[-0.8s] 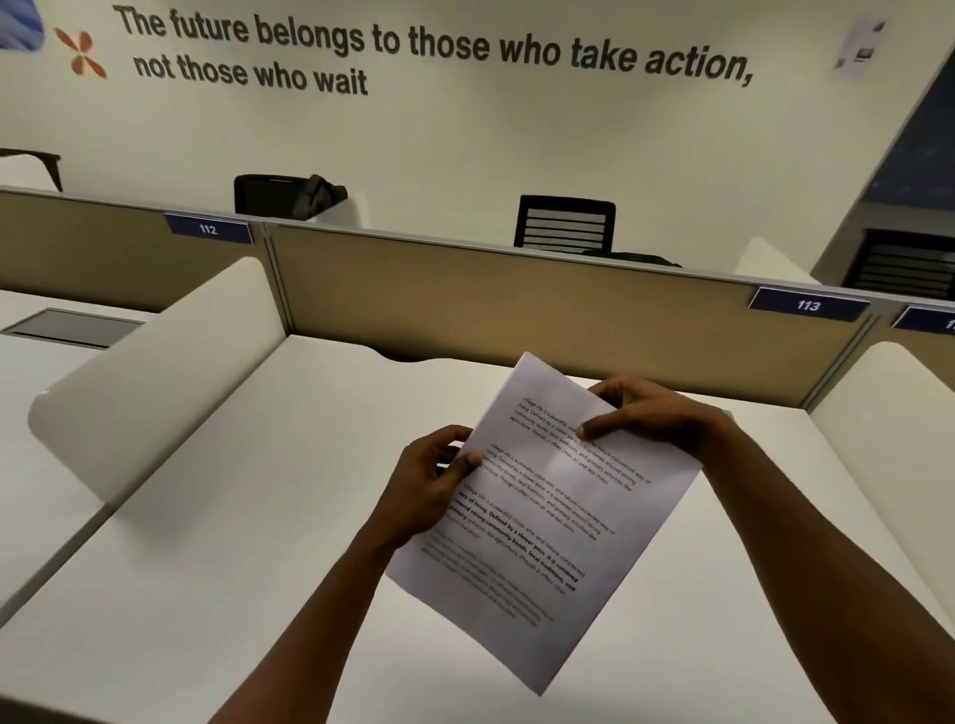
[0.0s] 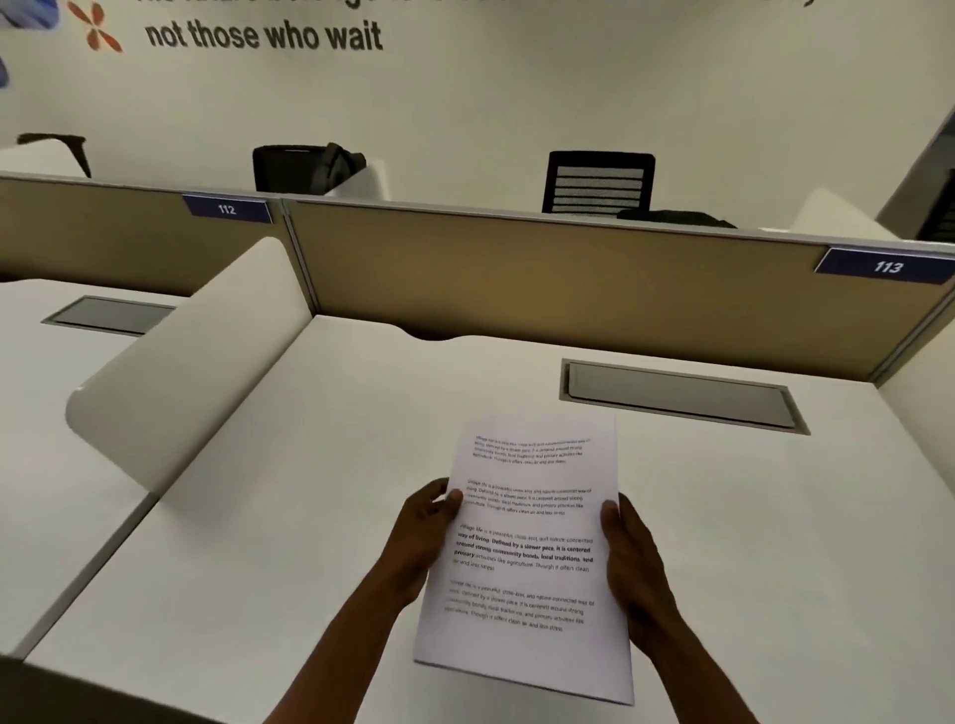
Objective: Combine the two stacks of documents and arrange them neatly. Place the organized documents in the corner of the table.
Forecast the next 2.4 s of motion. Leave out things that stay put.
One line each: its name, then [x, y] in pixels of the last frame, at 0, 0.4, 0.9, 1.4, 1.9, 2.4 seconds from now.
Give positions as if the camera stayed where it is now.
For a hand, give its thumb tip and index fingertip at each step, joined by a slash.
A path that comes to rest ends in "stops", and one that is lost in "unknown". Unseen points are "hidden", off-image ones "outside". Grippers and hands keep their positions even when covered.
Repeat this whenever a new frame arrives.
stack of printed white papers: [528, 546] [522, 539] [434, 468] [327, 370] [322, 359] [328, 360]
left hand: [461, 492]/[474, 486] [454, 497]/[460, 482] [377, 440]/[375, 423] [304, 344]/[289, 353] [297, 334]/[292, 334] [306, 339]/[293, 332]
right hand: [603, 502]/[589, 484] [584, 506]/[582, 499] [496, 442]/[491, 430] [365, 346]/[368, 340] [357, 346]/[362, 346] [361, 355]/[365, 357]

